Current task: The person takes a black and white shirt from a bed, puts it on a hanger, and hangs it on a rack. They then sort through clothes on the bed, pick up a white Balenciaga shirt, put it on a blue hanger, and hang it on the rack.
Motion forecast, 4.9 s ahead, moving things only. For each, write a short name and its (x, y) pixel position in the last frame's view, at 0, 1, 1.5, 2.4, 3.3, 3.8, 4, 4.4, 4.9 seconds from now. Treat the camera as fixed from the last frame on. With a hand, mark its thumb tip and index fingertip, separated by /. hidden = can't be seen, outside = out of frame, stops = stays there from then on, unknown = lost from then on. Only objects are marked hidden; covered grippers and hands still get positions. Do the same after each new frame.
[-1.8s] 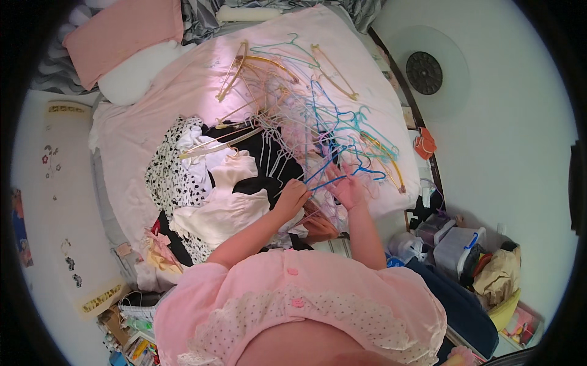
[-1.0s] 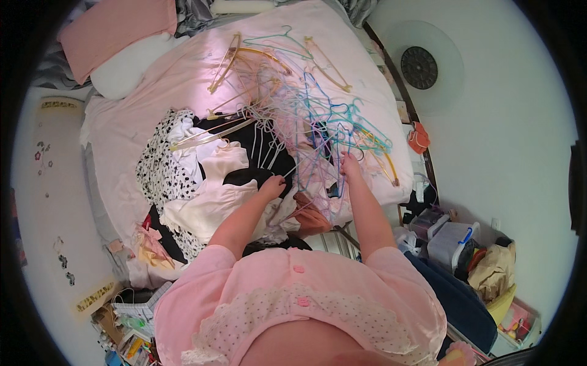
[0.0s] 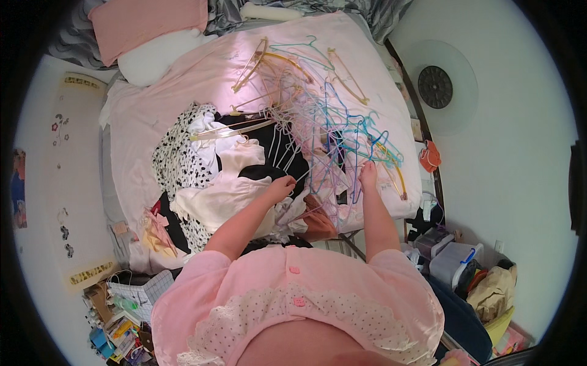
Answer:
blue plastic hanger: (359, 167) (271, 204) (271, 222) (273, 225) (254, 224) (272, 225) (264, 220) (232, 215) (231, 192)
cream shirt with black collar: (227, 192) (226, 198) (227, 196) (244, 191) (242, 193) (245, 195) (244, 195) (231, 198) (228, 195)
right hand: (367, 162)/(364, 164) (277, 205)/(287, 205) (266, 213)/(273, 211) (282, 234)/(284, 234) (266, 223)/(268, 223) (286, 228)/(287, 228) (278, 222)/(280, 223) (230, 215)/(237, 213) (241, 181)/(251, 189)

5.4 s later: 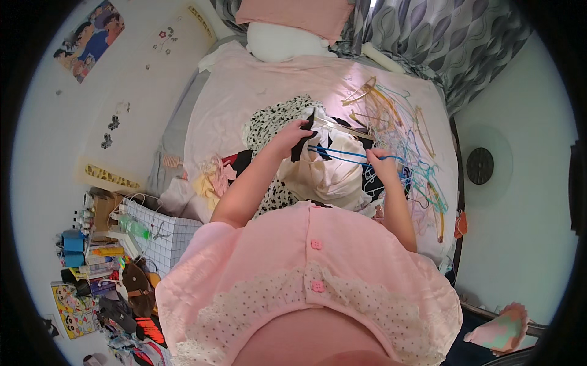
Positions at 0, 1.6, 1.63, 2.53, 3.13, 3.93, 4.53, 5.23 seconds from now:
blue plastic hanger: (356, 156) (345, 114) (344, 114) (291, 125) (309, 137) (305, 131) (319, 133) (306, 112)
cream shirt with black collar: (328, 165) (313, 164) (312, 165) (317, 166) (319, 172) (321, 172) (324, 174) (324, 163)
left hand: (312, 133)/(311, 125) (302, 119)/(302, 111) (302, 119)/(302, 111) (282, 130)/(280, 122) (302, 143)/(299, 138) (301, 140)/(306, 135) (309, 148)/(322, 142) (299, 124)/(308, 119)
right hand: (368, 152)/(368, 161) (333, 146)/(329, 142) (331, 148)/(326, 143) (357, 144)/(364, 129) (360, 146)/(353, 139) (363, 146)/(364, 144) (364, 145)/(366, 144) (361, 152)/(355, 143)

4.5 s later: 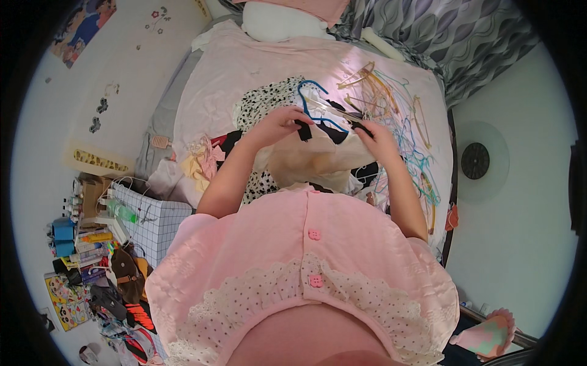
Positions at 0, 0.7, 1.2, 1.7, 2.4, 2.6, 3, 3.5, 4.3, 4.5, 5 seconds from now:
blue plastic hanger: (310, 115) (296, 93) (309, 111) (312, 107) (285, 93) (272, 89) (267, 93) (260, 97) (282, 106) (284, 110) (297, 114)
cream shirt with black collar: (314, 159) (313, 148) (313, 155) (314, 151) (310, 143) (308, 143) (303, 144) (310, 146) (311, 154) (309, 158) (307, 162)
left hand: (298, 131)/(312, 126) (288, 106)/(298, 101) (295, 119)/(304, 118) (289, 112)/(292, 102) (262, 104)/(268, 94) (254, 100)/(258, 90) (251, 105)/(254, 94) (243, 110)/(245, 99) (261, 114)/(266, 105) (263, 117)/(268, 108) (275, 117)/(282, 110)
right hand: (357, 130)/(359, 129) (354, 138)/(348, 128) (356, 134)/(358, 124) (371, 128)/(373, 124) (377, 125)/(385, 117) (367, 137)/(369, 131) (360, 147)/(358, 142) (393, 151)/(396, 149) (382, 133)/(377, 127) (368, 138)/(367, 135) (355, 144)/(355, 138)

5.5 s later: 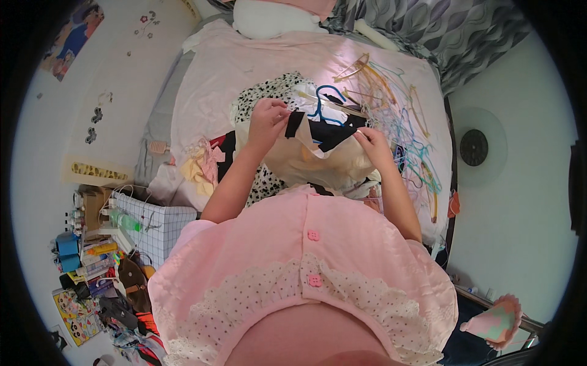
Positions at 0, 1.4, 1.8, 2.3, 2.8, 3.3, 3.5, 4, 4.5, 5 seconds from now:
blue plastic hanger: (318, 117) (351, 110) (346, 111) (340, 108) (341, 108) (388, 80) (395, 83) (350, 110) (316, 106) (260, 102)
cream shirt with black collar: (319, 161) (327, 155) (326, 156) (323, 154) (322, 156) (331, 125) (332, 123) (323, 145) (317, 151) (288, 146)
left hand: (285, 116)/(288, 113) (285, 111)/(285, 103) (288, 118)/(291, 111) (281, 115)/(283, 109) (282, 112)/(282, 106) (289, 135)/(289, 124) (260, 124)/(260, 118) (273, 123)/(266, 106) (278, 113)/(278, 104) (229, 119)/(230, 112)
right hand: (354, 136)/(355, 135) (376, 137)/(377, 134) (376, 137)/(375, 135) (374, 139)/(376, 126) (373, 140)/(376, 137) (403, 122)/(402, 121) (408, 123)/(406, 124) (389, 137)/(392, 137) (371, 147)/(375, 140) (331, 168)/(333, 156)

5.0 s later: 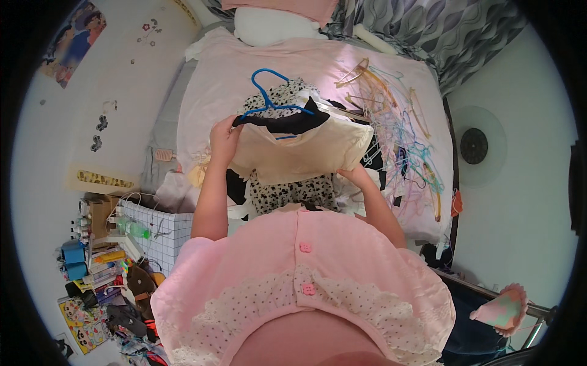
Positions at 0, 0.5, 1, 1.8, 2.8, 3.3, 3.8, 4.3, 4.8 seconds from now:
blue plastic hanger: (271, 108) (232, 101) (246, 102) (291, 143) (368, 312) (342, 360) outside outside outside
cream shirt with black collar: (298, 151) (289, 147) (292, 160) (279, 181) (343, 313) (316, 360) (307, 361) (323, 365) outside
left hand: (241, 125)/(242, 118) (213, 124)/(215, 120) (222, 120)/(223, 117) (255, 142)/(256, 134) (360, 271)/(368, 268) (343, 332)/(351, 331) (328, 359)/(341, 360) (336, 365)/outside outside
right hand: (338, 171)/(340, 160) (381, 182)/(385, 178) (377, 205)/(381, 203) (340, 173)/(346, 169) (352, 343)/(368, 337) outside outside outside outside

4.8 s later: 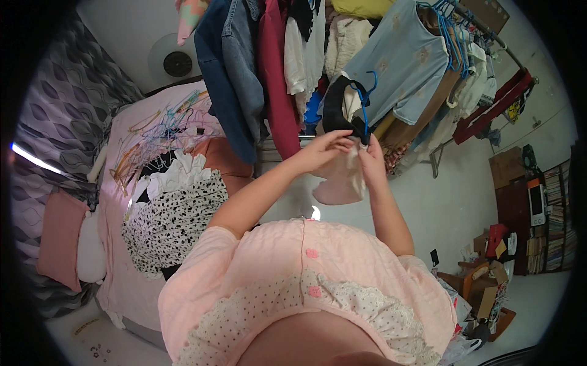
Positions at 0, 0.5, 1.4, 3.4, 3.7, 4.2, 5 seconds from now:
blue plastic hanger: (363, 102) (361, 139) (331, 123) (303, 128) (313, 135) (348, 133) (341, 137)
cream shirt with black collar: (342, 151) (354, 187) (323, 166) (309, 174) (302, 181) (320, 184) (329, 181)
left hand: (337, 155)/(349, 131) (308, 134)/(311, 123) (286, 132)/(284, 128) (265, 145)/(258, 145) (270, 148)/(264, 145) (263, 148)/(261, 140) (292, 149)/(293, 138)
right hand: (359, 152)/(359, 129) (393, 174)/(379, 160) (405, 132)/(403, 135) (375, 149)/(374, 139) (367, 156)/(370, 159) (395, 155)/(399, 160) (389, 166)/(392, 174)

